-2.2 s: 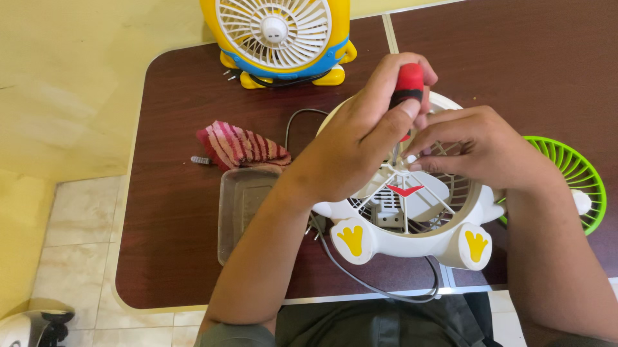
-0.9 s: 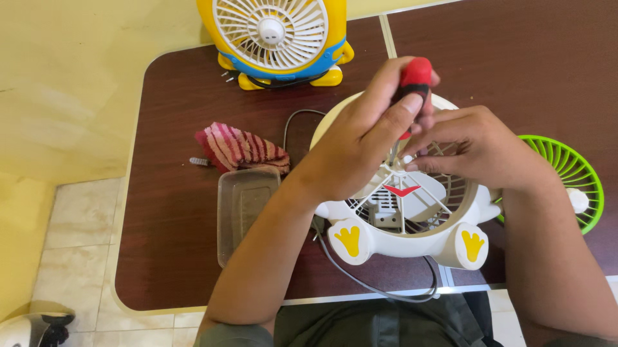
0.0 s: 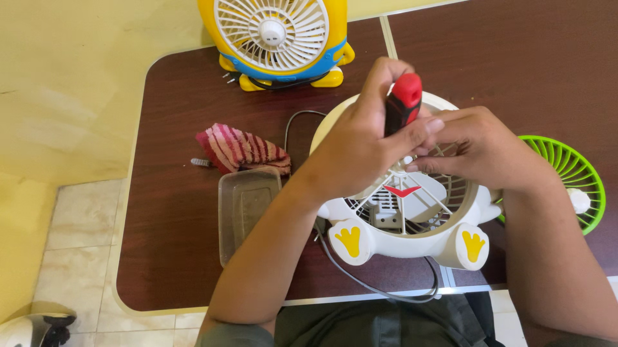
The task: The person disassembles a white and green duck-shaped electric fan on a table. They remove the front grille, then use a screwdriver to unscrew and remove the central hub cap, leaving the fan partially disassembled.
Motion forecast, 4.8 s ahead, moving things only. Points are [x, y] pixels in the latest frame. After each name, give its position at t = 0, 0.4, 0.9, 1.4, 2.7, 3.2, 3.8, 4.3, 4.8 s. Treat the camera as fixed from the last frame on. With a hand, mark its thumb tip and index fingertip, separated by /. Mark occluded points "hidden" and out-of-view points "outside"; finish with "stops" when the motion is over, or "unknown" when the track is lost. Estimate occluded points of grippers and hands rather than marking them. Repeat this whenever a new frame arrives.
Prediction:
red and black screwdriver: [402, 108] [413, 104] [409, 94] [387, 105] [373, 107] [363, 90] [384, 96] [416, 94] [425, 101]
white duck-shaped fan: [403, 181] [403, 181] [402, 181] [403, 179] [401, 180] [398, 177] [399, 167] stops
left hand: [432, 124]/[414, 84] [424, 116]/[421, 85] [415, 115]/[422, 80] [441, 119]/[392, 76] [435, 105]/[368, 106] [408, 78]/[369, 64] [399, 101]/[386, 69] [443, 112]/[416, 70] [459, 123]/[426, 78]
right hand: [417, 168]/[413, 152] [419, 169]/[411, 152] [418, 170]/[410, 155] [418, 167]/[409, 152] [417, 170]/[409, 154] [411, 165]/[405, 152] [404, 156]/[413, 140] [417, 147]/[415, 136] [425, 156]/[420, 145]

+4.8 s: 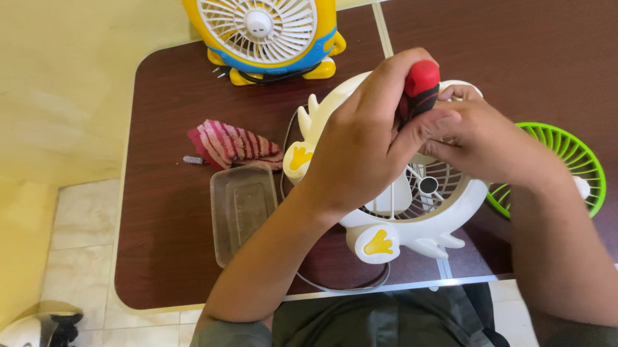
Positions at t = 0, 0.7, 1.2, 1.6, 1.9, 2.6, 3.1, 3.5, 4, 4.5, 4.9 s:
red and black screwdriver: [420, 93] [406, 96] [409, 100] [419, 111] [422, 119] [426, 111] [411, 115] [413, 123] [417, 116] [416, 122] [422, 100]
left hand: [456, 116]/[421, 70] [442, 118]/[407, 82] [441, 123]/[408, 83] [445, 138]/[428, 77] [426, 136]/[462, 74] [433, 129]/[461, 78] [437, 128]/[418, 94] [400, 131]/[435, 93] [453, 134]/[454, 86] [441, 130]/[425, 91] [439, 113]/[446, 83]
right hand: [424, 149]/[419, 139] [407, 158]/[401, 143] [406, 151]/[404, 140] [412, 147]/[410, 135] [411, 148]/[409, 139] [407, 150]/[408, 136] [407, 151]/[405, 141] [414, 152]/[410, 140] [416, 152]/[426, 144] [415, 154]/[408, 137] [414, 148]/[414, 142]

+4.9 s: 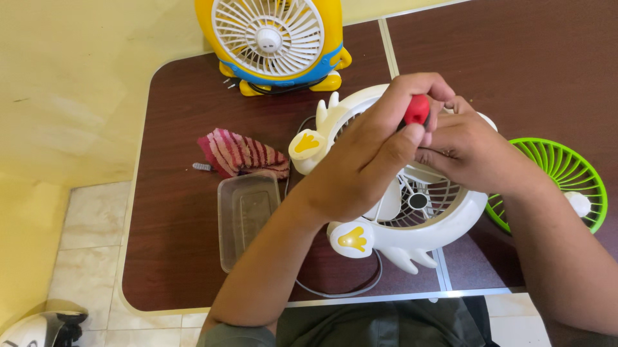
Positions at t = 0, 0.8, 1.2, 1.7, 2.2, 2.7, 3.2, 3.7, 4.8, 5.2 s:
red and black screwdriver: [415, 115] [398, 128] [402, 123] [388, 126] [387, 126] [394, 113] [403, 132] [391, 116] [377, 117] [318, 146]
small white hub cap: hidden hidden hidden [403, 158] hidden hidden hidden hidden [399, 153] [391, 153]
left hand: [431, 127]/[438, 99] [394, 138]/[419, 83] [428, 144]/[413, 100] [394, 142]/[400, 96] [410, 150]/[421, 84] [428, 136]/[408, 82] [432, 156]/[405, 96] [404, 127]/[408, 81] [410, 132]/[376, 92] [317, 147]/[302, 117]
right hand: [412, 158]/[412, 152] [411, 167]/[405, 152] [411, 160]/[408, 151] [410, 164]/[404, 148] [408, 162]/[405, 150] [409, 163]/[401, 147] [413, 166]/[413, 156] [408, 164]/[404, 150] [408, 158]/[399, 137] [402, 155]/[390, 140]

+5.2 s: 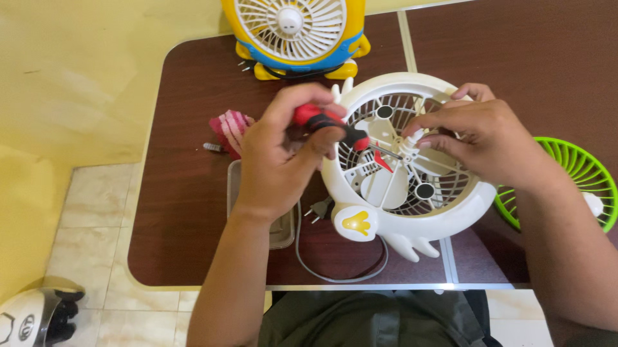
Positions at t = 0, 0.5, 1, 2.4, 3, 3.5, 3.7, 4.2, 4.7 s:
red and black screwdriver: [340, 131] [264, 185] [210, 220] [166, 214] [149, 208] stops
small white hub cap: [409, 146] [390, 163] [328, 199] [244, 211] [253, 209] [249, 207] [248, 206] [242, 207] [250, 210]
left hand: [342, 131]/[327, 99] [251, 187]/[247, 174] [212, 233]/[216, 210] [213, 239]/[204, 219] [247, 238]/[215, 204] [249, 218]/[235, 200] [248, 217]/[235, 201] [250, 215]/[236, 198] [256, 218]/[245, 202]
right hand: [421, 148]/[410, 132] [402, 173]/[390, 156] [342, 206]/[327, 186] [251, 212]/[239, 199] [260, 210]/[255, 195] [264, 200]/[260, 194] [264, 202]/[261, 196] [264, 193]/[261, 188] [260, 201]/[257, 185]

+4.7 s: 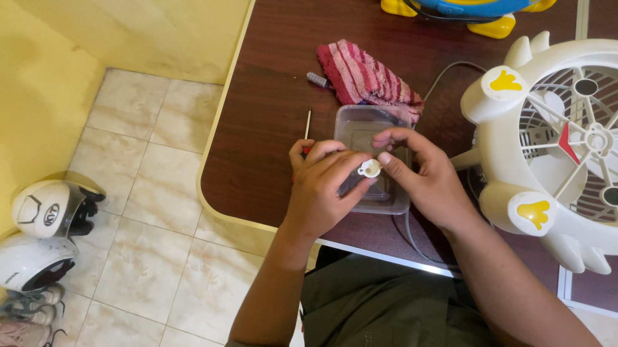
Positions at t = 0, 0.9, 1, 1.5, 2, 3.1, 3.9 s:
left hand: [373, 179]/[369, 158] [373, 178]/[366, 157] [374, 177]/[367, 157] [372, 177]/[365, 155] [372, 178]/[364, 155] [368, 178]/[359, 133] [369, 179]/[354, 127]
right hand: [380, 160]/[376, 141] [382, 162]/[382, 161] [382, 161]/[382, 160] [380, 160]/[381, 153] [380, 161]/[381, 151] [371, 179]/[370, 165] [374, 177]/[374, 164]

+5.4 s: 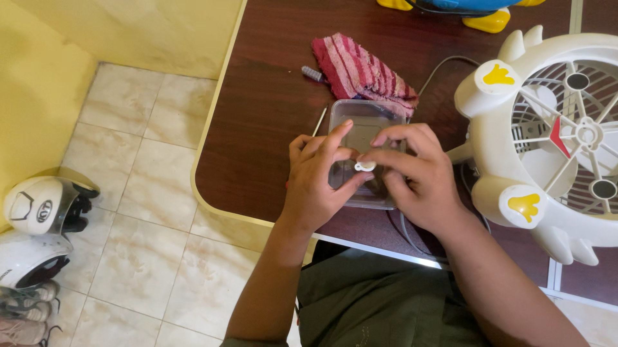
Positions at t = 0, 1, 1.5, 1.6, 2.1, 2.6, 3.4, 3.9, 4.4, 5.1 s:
small white hub cap: [365, 165] [364, 161] [366, 155] [362, 155] [367, 156] [373, 159] [373, 150] [379, 143] [378, 148] [368, 151]
left hand: [370, 177]/[348, 123] [365, 170]/[352, 121] [369, 166]/[358, 155] [368, 166]/[358, 159] [367, 162]/[363, 144] [364, 155]/[364, 145] [363, 154]/[357, 139] [359, 155]/[352, 148] [362, 160]/[357, 139] [369, 166]/[356, 144]
right hand: [389, 169]/[366, 158] [372, 169]/[364, 156] [384, 155]/[380, 131] [386, 153]/[382, 132] [378, 159]/[378, 139] [384, 155]/[382, 142] [379, 162]/[376, 138] [384, 154]/[381, 131] [381, 157]/[381, 134] [379, 161]/[381, 138]

